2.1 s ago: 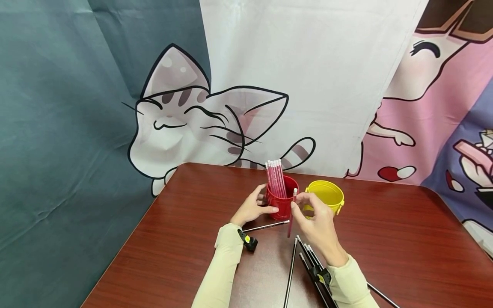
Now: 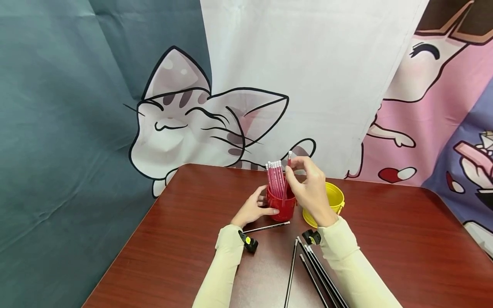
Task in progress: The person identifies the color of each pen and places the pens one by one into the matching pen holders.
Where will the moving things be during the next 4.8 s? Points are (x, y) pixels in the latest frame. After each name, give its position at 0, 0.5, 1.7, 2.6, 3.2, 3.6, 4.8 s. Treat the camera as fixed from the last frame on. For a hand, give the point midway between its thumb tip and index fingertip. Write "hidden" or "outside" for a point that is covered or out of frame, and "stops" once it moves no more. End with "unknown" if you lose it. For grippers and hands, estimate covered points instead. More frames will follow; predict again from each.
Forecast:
red pencil with white eraser: (287, 177) (289, 168) (277, 194) (274, 192) hidden hidden hidden
left hand: (273, 198) (273, 198) (273, 199) (273, 198) (272, 199) (273, 199) (264, 210)
right hand: (288, 166) (289, 158) (276, 185) (275, 189) (289, 188) (312, 187) (334, 198)

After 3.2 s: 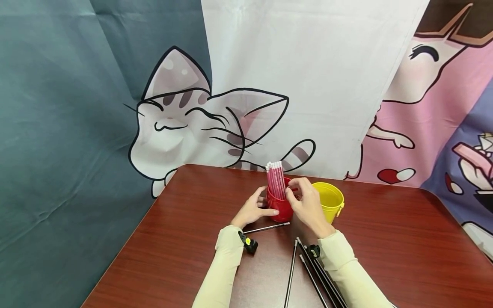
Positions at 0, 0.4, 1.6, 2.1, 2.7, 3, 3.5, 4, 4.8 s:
black pencil with white eraser: (267, 228) (267, 228) (267, 228) (267, 228) (269, 230) (267, 231) (268, 233) (269, 234) (276, 226)
left hand: (272, 199) (272, 199) (264, 211) (264, 234) (265, 237) (270, 235) (270, 237) (269, 239) (280, 227)
right hand: (289, 188) (312, 187) (334, 199) stops

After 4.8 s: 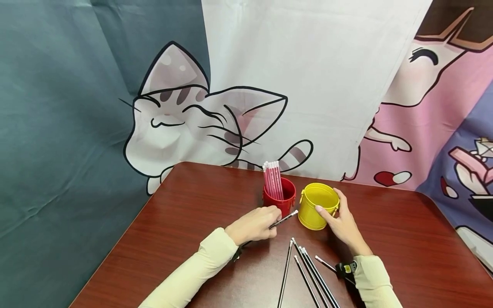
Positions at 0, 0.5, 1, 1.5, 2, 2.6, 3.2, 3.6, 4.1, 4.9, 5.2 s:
black pencil with white eraser: (272, 227) (277, 218) (277, 212) (279, 209) (287, 198) (303, 179) (319, 172) (317, 181) (313, 195) (313, 200) (314, 201)
left hand: (275, 227) (279, 218) (279, 211) (281, 208) (289, 197) (305, 178) (321, 171) (319, 181) (316, 194) (316, 199) (316, 199)

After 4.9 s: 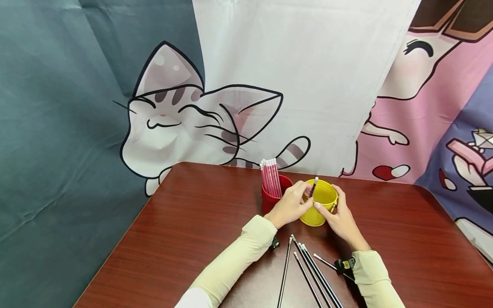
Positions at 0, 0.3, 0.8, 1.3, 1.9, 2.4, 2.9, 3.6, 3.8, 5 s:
black pencil with white eraser: (284, 275) (284, 275) (284, 275) (284, 275) (284, 275) (284, 275) (283, 275) (282, 275) (282, 275) (286, 237)
left hand: (314, 196) (314, 196) (311, 197) (310, 204) (305, 221) (291, 245) (289, 254) (289, 259) (289, 258) (290, 221)

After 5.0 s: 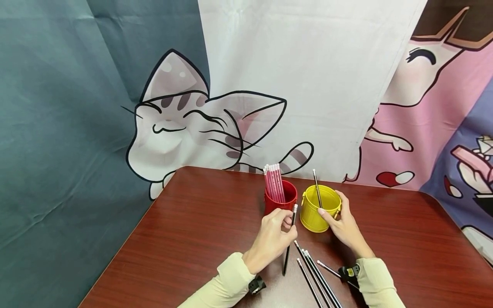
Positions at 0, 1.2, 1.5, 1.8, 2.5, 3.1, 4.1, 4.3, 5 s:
black pencil with white eraser: (290, 241) (294, 222) (300, 208) (310, 197) (320, 175) (315, 188) (311, 200) (310, 198) (317, 194)
left hand: (294, 225) (298, 211) (304, 199) (314, 185) (324, 165) (319, 181) (313, 194) (313, 195) (308, 217)

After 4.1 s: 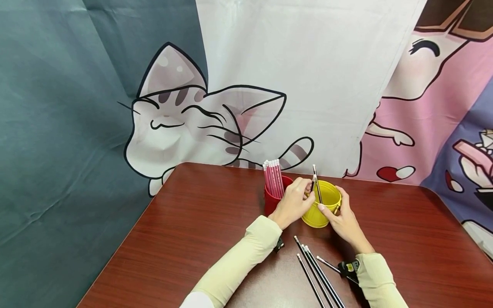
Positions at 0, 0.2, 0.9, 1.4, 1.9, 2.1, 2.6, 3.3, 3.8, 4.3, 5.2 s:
black pencil with white eraser: (313, 286) (313, 286) (313, 286) (313, 286) (313, 286) (312, 287) (295, 289) (290, 278) (290, 263) (294, 240) (298, 225)
left hand: (314, 190) (313, 191) (308, 213) (302, 248) (301, 265) (300, 265) (298, 261) (296, 251) (295, 237) (299, 219) (302, 213)

